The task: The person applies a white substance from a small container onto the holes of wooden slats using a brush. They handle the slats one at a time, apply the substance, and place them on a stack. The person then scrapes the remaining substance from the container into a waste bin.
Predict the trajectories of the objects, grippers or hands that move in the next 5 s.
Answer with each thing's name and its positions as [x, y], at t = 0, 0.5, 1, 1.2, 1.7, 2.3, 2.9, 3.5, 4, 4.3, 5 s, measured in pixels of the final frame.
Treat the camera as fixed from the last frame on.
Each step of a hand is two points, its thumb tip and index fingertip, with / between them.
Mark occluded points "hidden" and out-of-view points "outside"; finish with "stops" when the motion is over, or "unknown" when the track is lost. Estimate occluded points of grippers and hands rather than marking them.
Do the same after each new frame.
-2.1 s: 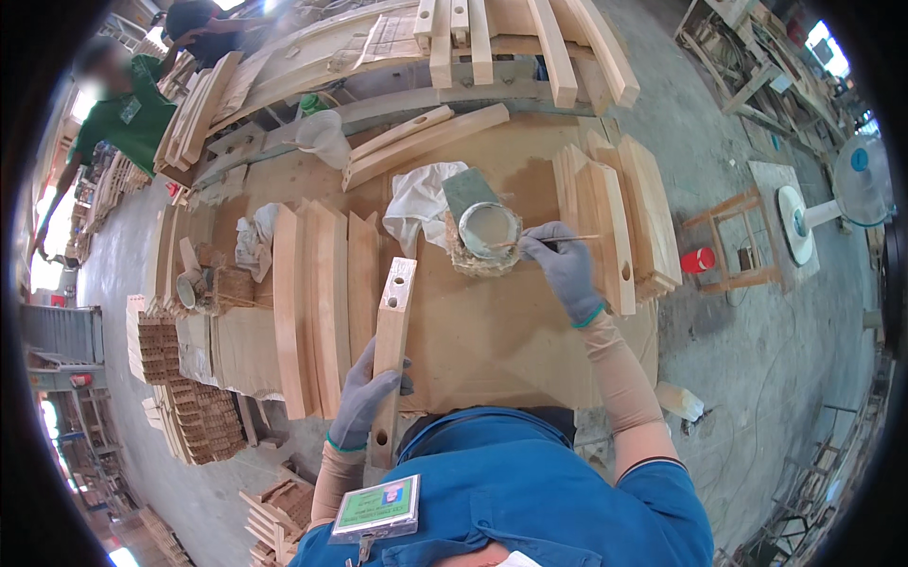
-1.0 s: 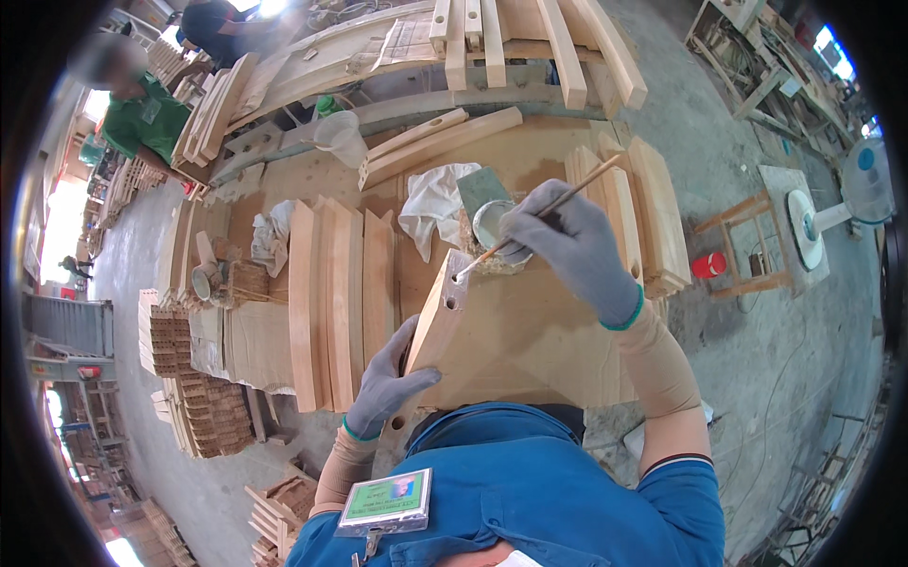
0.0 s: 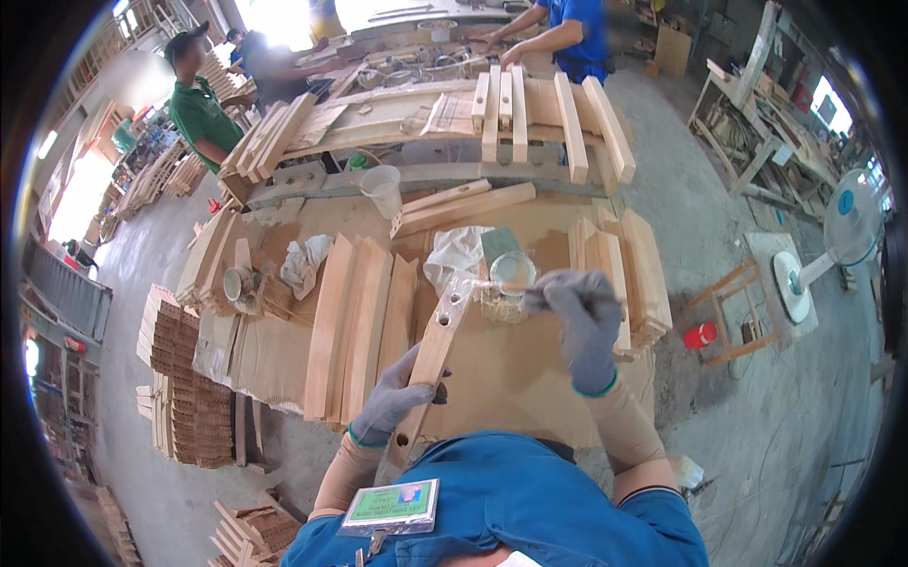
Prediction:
short wooden slat with holes: [430, 361] [411, 374] [372, 356] [389, 340] [507, 266] [571, 117] [550, 98] [548, 89] [543, 96] stops
thin glue brush: [539, 292] [535, 330] [538, 302] [491, 366] [551, 318] [597, 124] [565, 121] [580, 99] [603, 287] [626, 300] [611, 305]
left hand: [432, 394]/[441, 348] [420, 396]/[428, 347] [382, 350]/[391, 333] [392, 334]/[382, 305] [443, 304]/[444, 261] [400, 341]/[373, 311] [404, 340]/[378, 311] [408, 345]/[383, 320] [400, 336]/[382, 308] [394, 355]/[376, 325] [388, 374]/[367, 343]
right hand: [552, 290]/[561, 294] [508, 331]/[528, 334] [523, 325]/[518, 314] [475, 378]/[470, 328] [518, 327]/[543, 281] [581, 131]/[591, 109] [554, 122]/[569, 112] [547, 112]/[563, 103] [592, 299]/[599, 271] [613, 309]/[620, 282] [596, 313]/[609, 289]

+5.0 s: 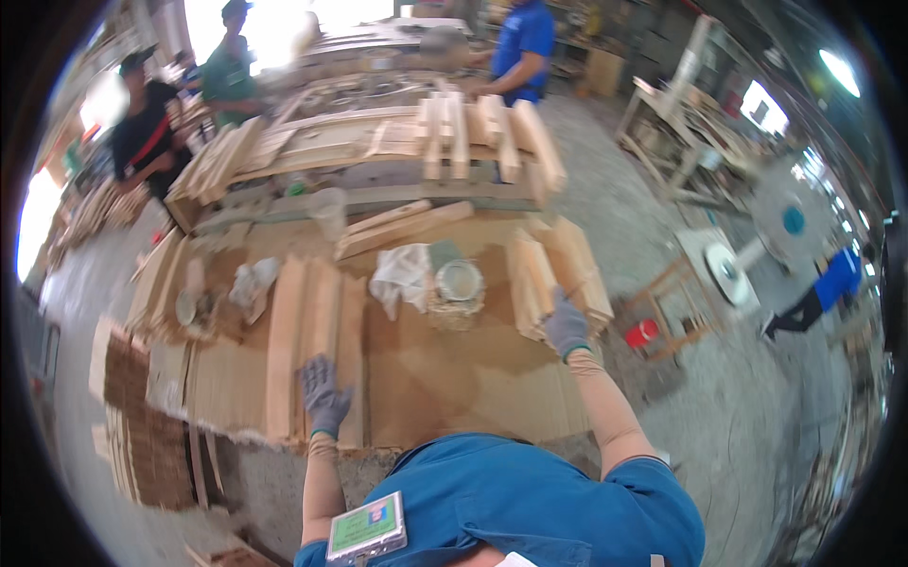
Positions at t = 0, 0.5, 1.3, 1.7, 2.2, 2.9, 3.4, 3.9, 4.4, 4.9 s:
short wooden slat with holes: [539, 276] [539, 276] [539, 276] [539, 276] [539, 276] [539, 276] [539, 276] [539, 276] [558, 257] [413, 286]
thin glue brush: [562, 305] [586, 283] [575, 284] [577, 282] [578, 280] [577, 277] [573, 278] [579, 278] [579, 278] [461, 380]
left hand: [350, 386]/[328, 356] [360, 379]/[337, 348] [354, 368]/[340, 345] [354, 368]/[340, 347] [353, 366]/[340, 346] [354, 365]/[341, 345] [353, 365]/[340, 344] [354, 365]/[341, 346] [354, 361]/[339, 341] [439, 323]/[435, 312]
right hand: [548, 313]/[559, 290] [575, 293]/[586, 275] [571, 288]/[583, 270] [571, 288]/[580, 271] [573, 285]/[582, 268] [572, 281]/[581, 267] [570, 283]/[578, 268] [571, 284]/[582, 265] [566, 288]/[578, 269] [458, 354]/[467, 322]

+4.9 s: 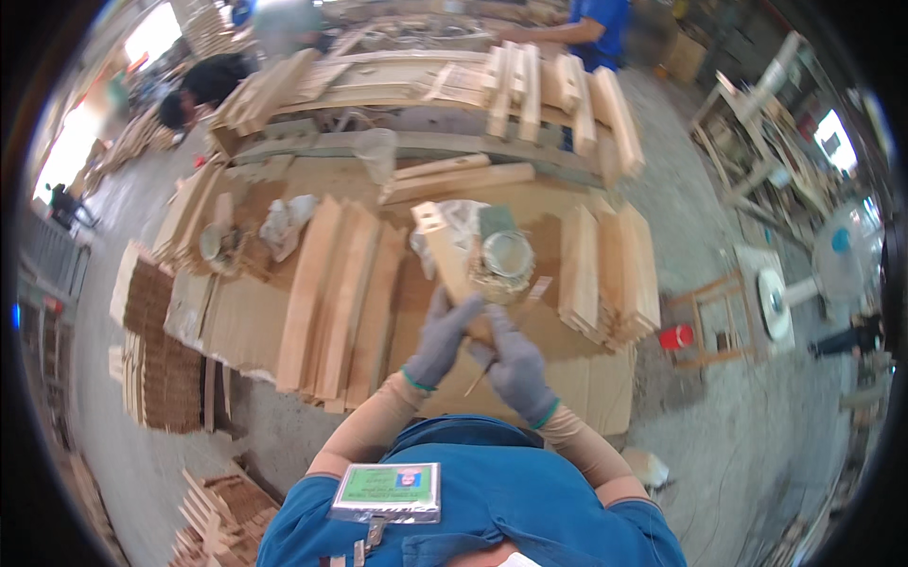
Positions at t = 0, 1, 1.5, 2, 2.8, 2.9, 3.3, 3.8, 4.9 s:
short wooden slat with holes: [451, 269] [451, 317] [450, 319] [448, 315] [458, 328] [458, 328] [455, 331] stops
thin glue brush: [485, 369] [550, 259] [558, 277] [557, 273] [562, 279] [562, 278] [561, 293] [546, 304] [588, 225]
left hand: [473, 303]/[470, 288] [452, 332]/[455, 324] [453, 332]/[454, 323] [448, 335]/[447, 317] [455, 358]/[459, 327] [454, 361]/[459, 327] [452, 364]/[455, 329] [452, 359]/[455, 324] [447, 371]/[447, 321]
right hand: [487, 340]/[503, 306] [533, 256]/[538, 259] [538, 267]/[541, 273] [555, 268]/[556, 268] [562, 276]/[570, 277] [562, 278]/[572, 277] [550, 295]/[567, 288] [551, 294]/[560, 293] [558, 222]/[568, 234]

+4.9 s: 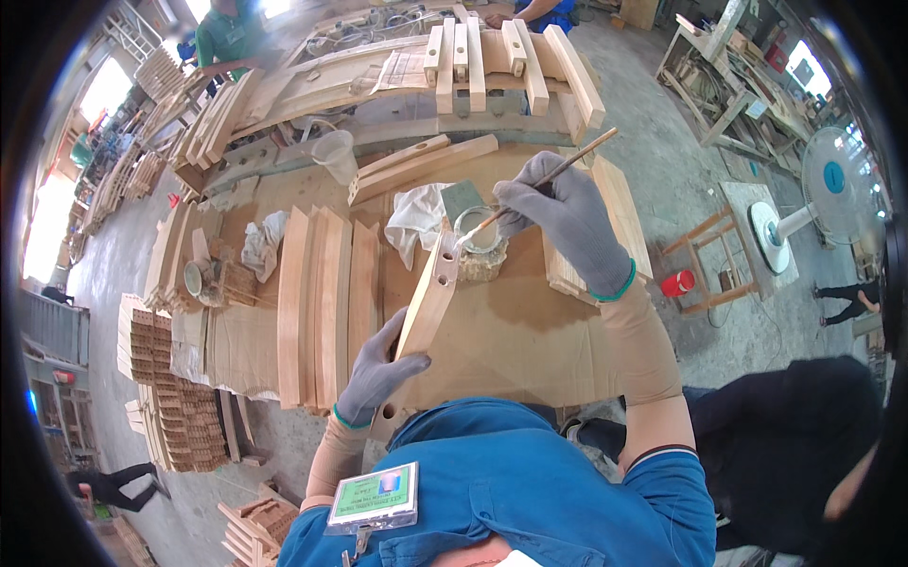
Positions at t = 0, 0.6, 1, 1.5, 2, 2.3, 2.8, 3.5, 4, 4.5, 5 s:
short wooden slat with holes: [421, 323] [404, 325] [407, 321] [420, 308] [429, 310] [410, 320] [411, 328] [406, 339] [412, 342] [413, 327] [414, 312]
thin glue brush: [536, 186] [517, 226] [528, 234] [523, 199] [508, 202] [529, 213] [515, 251] [516, 259] [515, 269] [497, 320] [503, 272]
left hand: [427, 361]/[422, 311] [411, 353]/[406, 318] [415, 345]/[410, 314] [429, 333]/[425, 305] [435, 347]/[429, 306] [417, 348]/[420, 307] [415, 372]/[420, 313] [411, 384]/[422, 327] [415, 376]/[427, 331] [430, 355]/[420, 304] [430, 361]/[415, 301]
right hand: [502, 189]/[517, 199] [499, 228]/[506, 231] [517, 225]/[521, 232] [515, 192]/[520, 197] [477, 214]/[493, 219] [517, 208]/[529, 215] [504, 261]/[530, 258] [508, 270]/[528, 273] [491, 278]/[517, 276] [466, 294]/[483, 298] [487, 267]/[495, 274]

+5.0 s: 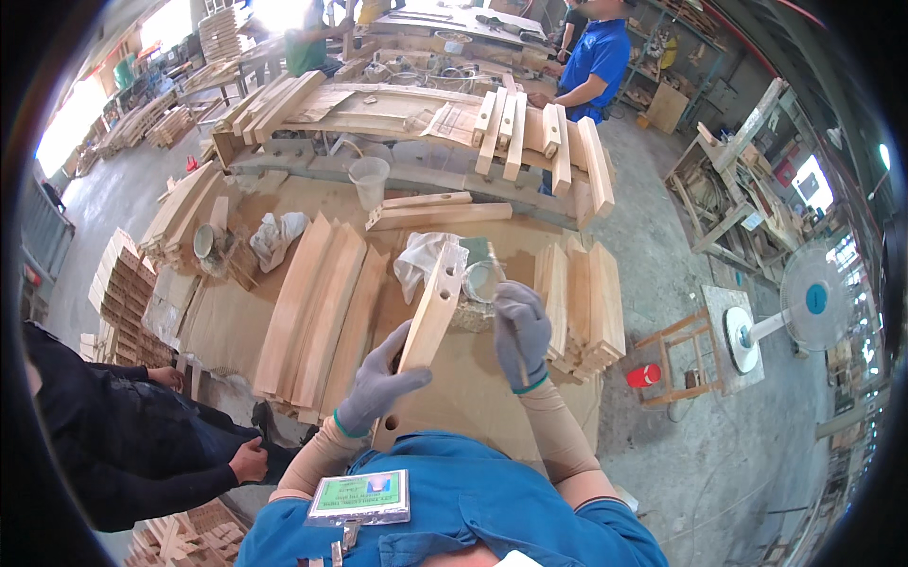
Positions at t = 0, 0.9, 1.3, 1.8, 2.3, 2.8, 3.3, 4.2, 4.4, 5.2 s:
short wooden slat with holes: [428, 329] [375, 305] [500, 261] [605, 156] [578, 143] stops
thin glue brush: [509, 315] [459, 386] [509, 358] [620, 195] [590, 152] [599, 225] [605, 264] [610, 321] [611, 319] [614, 311]
left hand: [430, 375]/[425, 324] [402, 336]/[396, 308] [408, 312]/[381, 267] [365, 334]/[344, 294] [356, 340]/[338, 303] [359, 335]/[343, 302] [355, 336]/[337, 297] [338, 348]/[329, 314] [335, 349]/[327, 314] [328, 351]/[320, 315]
right hand: [496, 308]/[503, 314] [427, 402]/[445, 358] [485, 356]/[520, 323] [598, 186]/[611, 171] [579, 149]/[589, 145] [577, 231]/[580, 217] [561, 332]/[567, 315] [594, 325]/[611, 301] stops

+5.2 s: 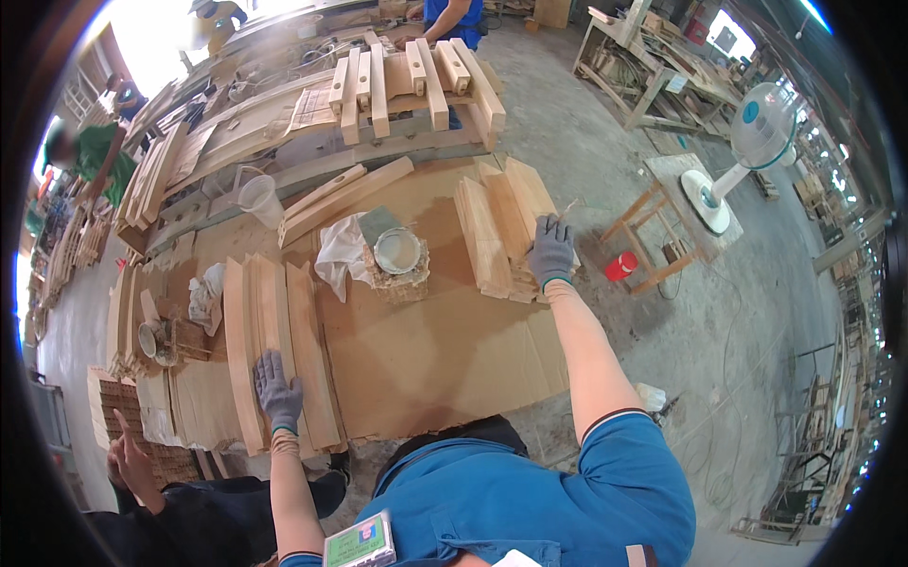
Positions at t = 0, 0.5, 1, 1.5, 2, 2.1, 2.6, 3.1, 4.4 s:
thin glue brush: [559, 223] [555, 234] [508, 325] [560, 319] [512, 300] [513, 309] [488, 333] [382, 210] [251, 178]
small glue cup with green tab: [397, 251] [397, 251] [397, 251] [416, 255] [438, 316] [432, 328] [415, 345] [266, 311] [260, 298]
left hand: [294, 379]/[272, 350] [298, 375]/[276, 348] [350, 280]/[332, 269] [399, 230]/[397, 236] [403, 296]/[405, 311] [397, 307]/[398, 321] [377, 336]/[378, 333] [244, 312]/[256, 313] [251, 307]/[259, 308]
right hand: [539, 240]/[547, 215] [541, 240]/[549, 216] [489, 307]/[491, 280] [545, 318]/[546, 314] [487, 308]/[500, 303] [487, 317]/[498, 311] [505, 343]/[505, 343] [366, 217]/[358, 209] [248, 157]/[252, 158]

